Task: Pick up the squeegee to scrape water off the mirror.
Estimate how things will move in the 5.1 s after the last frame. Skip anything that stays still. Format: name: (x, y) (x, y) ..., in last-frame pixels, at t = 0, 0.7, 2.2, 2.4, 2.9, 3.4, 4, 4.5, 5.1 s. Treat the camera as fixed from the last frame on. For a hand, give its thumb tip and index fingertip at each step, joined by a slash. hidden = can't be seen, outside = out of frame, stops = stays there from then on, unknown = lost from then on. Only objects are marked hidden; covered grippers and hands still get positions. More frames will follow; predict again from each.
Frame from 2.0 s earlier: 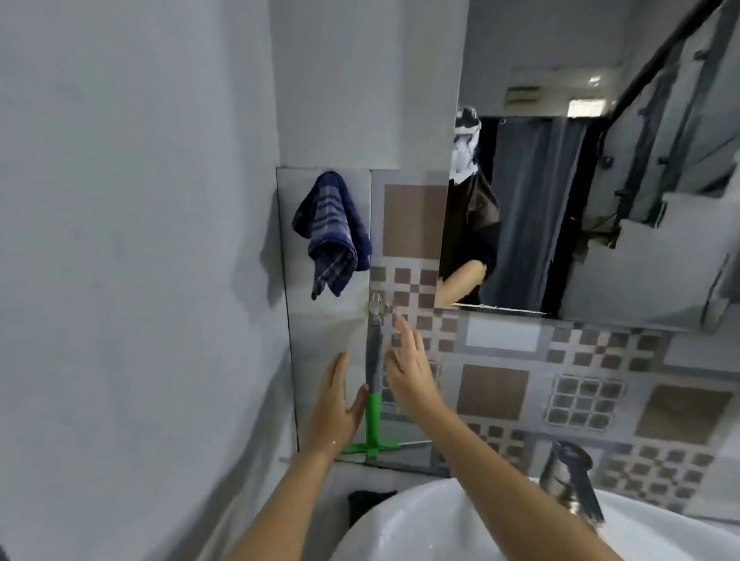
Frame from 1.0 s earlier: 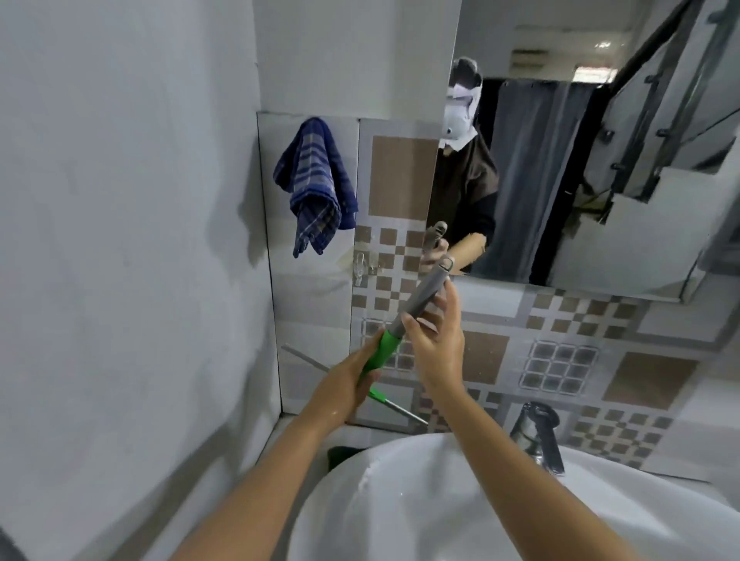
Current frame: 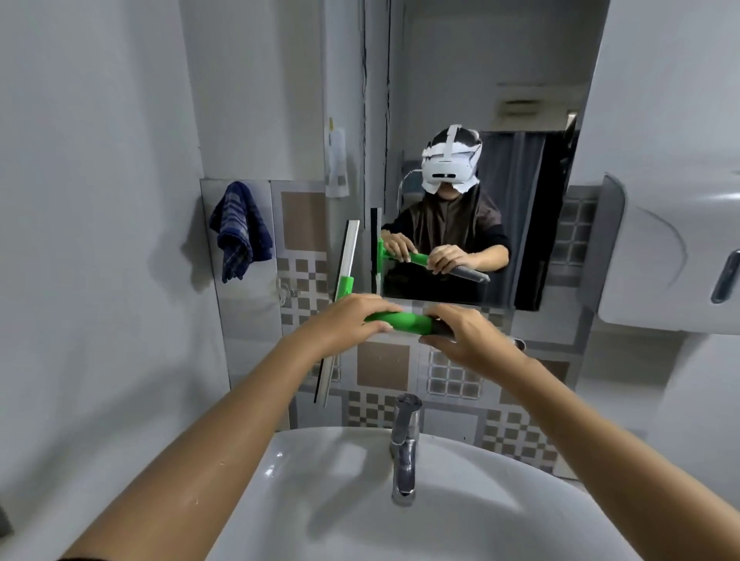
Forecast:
green and grey squeegee: (402, 322) (421, 33) outside outside (508, 26) (407, 67) (384, 112) (474, 103) (488, 161)
left hand: (391, 322)/(404, 302) (348, 157)/(338, 129) (373, 186)/(343, 149) (374, 184)/(344, 150) (374, 187)/(344, 151) (367, 200)/(341, 152) (368, 223)/(345, 184) (371, 217)/(344, 183) (371, 228)/(344, 186)
right hand: (421, 339)/(424, 320) (449, 56)/(441, 32) (490, 13)/outside (502, 13)/outside (499, 67)/(530, 38) (402, 100)/(438, 86) (401, 155)/(416, 119) (501, 128)/(497, 81) (482, 192)/(509, 166)

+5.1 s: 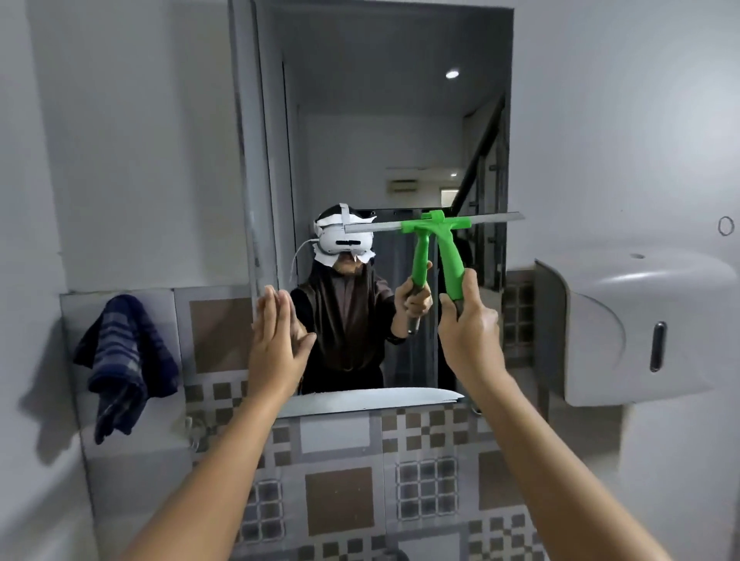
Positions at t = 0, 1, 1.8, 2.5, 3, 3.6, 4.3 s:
green and grey squeegee: (451, 264) (336, 301) (436, 299) (460, 333) (423, 366) (353, 394) (458, 402)
left hand: (313, 333)/(275, 289) (315, 396)/(281, 356) (326, 393)/(288, 354) (292, 279)/(271, 243) (292, 289)/(274, 246) (284, 291)/(274, 247) (294, 317)/(273, 274)
right hand: (441, 291)/(462, 263) (359, 340)/(362, 302) (462, 334)/(454, 295) (471, 380)/(480, 338) (405, 394)/(418, 381) (334, 431)/(368, 397) (469, 444)/(482, 400)

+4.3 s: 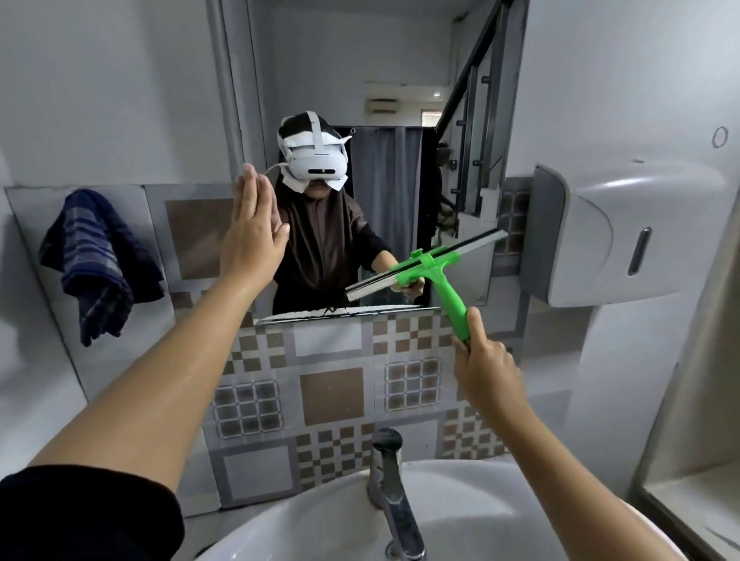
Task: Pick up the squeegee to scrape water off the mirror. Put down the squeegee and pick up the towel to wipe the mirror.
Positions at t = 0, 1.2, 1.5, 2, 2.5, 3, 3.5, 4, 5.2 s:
green and grey squeegee: (451, 303) (342, 360) (334, 382) (323, 365) (240, 384) (176, 415) (146, 473) (181, 470) (185, 447)
blue plaid towel: (98, 261) (98, 261) (98, 261) (98, 261) (98, 261) (98, 261) (98, 261) (98, 261) (128, 262)
left hand: (284, 220)/(258, 170) (283, 251)/(263, 201) (277, 266)/(262, 220) (309, 349)/(321, 309) (234, 399)/(235, 367) (184, 440)/(170, 393) (170, 488)/(141, 440) (199, 493)/(175, 447) (81, 215)/(84, 187)
right hand: (460, 339)/(474, 301) (333, 398)/(358, 364) (331, 416)/(356, 381) (347, 395)/(343, 340) (290, 363)/(282, 325) (183, 383)/(236, 320) (153, 455)/(179, 389) (185, 462)/(199, 404) (120, 222)/(116, 222)

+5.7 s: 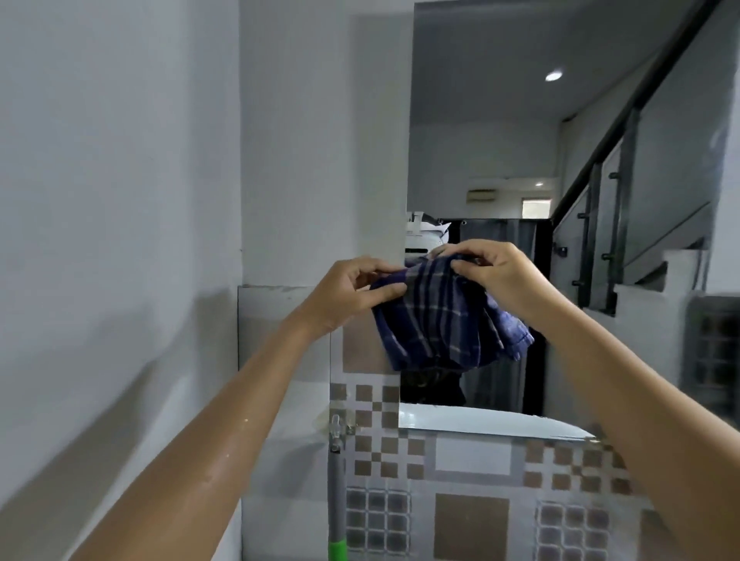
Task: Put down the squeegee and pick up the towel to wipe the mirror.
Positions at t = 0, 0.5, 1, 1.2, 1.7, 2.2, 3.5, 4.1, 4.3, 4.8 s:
blue plaid towel: (445, 316) (558, 283) (547, 218) (543, 209) (542, 96) (617, 40) (538, 222) (653, 226) (671, 255) (469, 308)
left hand: (407, 287)/(413, 274) (522, 250)/(521, 234) (538, 160)/(534, 153) (524, 150)/(524, 141) (462, 204)/(456, 164) (461, 204)/(454, 166) (449, 347)/(442, 303) (463, 285)/(454, 254) (443, 211)/(437, 181) (444, 216)/(436, 178)
right hand: (451, 266)/(436, 262) (568, 242)/(563, 229) (542, 188)/(562, 165) (504, 189)/(552, 154) (481, 80)/(529, 28) (567, 33)/outside (480, 206)/(520, 176) (610, 255)/(606, 206) (617, 241)/(657, 201) (429, 337)/(424, 295)

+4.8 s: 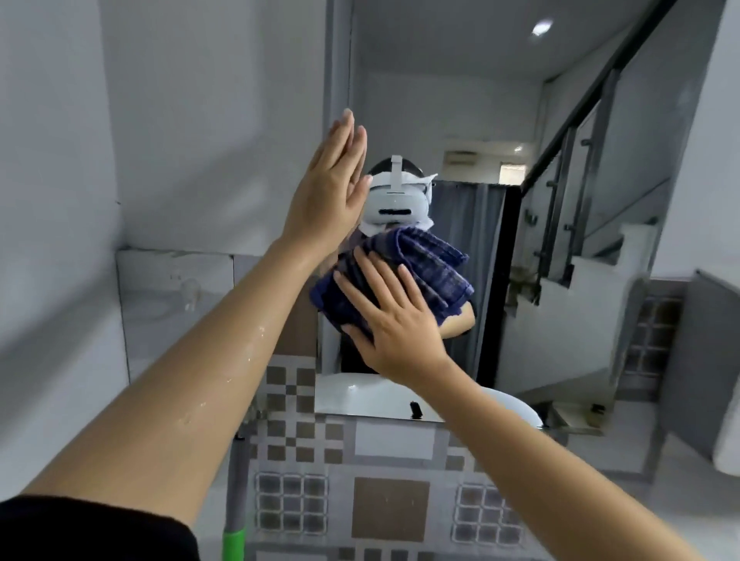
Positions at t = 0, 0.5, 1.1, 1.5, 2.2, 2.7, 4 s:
blue plaid towel: (395, 283) (537, 356) (529, 376) (431, 407) (331, 398) outside (175, 331)
left hand: (368, 171)/(359, 120) (371, 213)/(365, 166) (365, 249)/(362, 205) (357, 303)/(364, 294) (297, 354)/(304, 353) (205, 436)/(225, 434) (153, 270)/(158, 265)
right hand: (346, 316)/(343, 267) (508, 320)/(558, 311) (481, 399)/(489, 354) (407, 378)/(454, 378) (316, 414)/(345, 375) (234, 499)/(234, 477) (192, 275)/(188, 270)

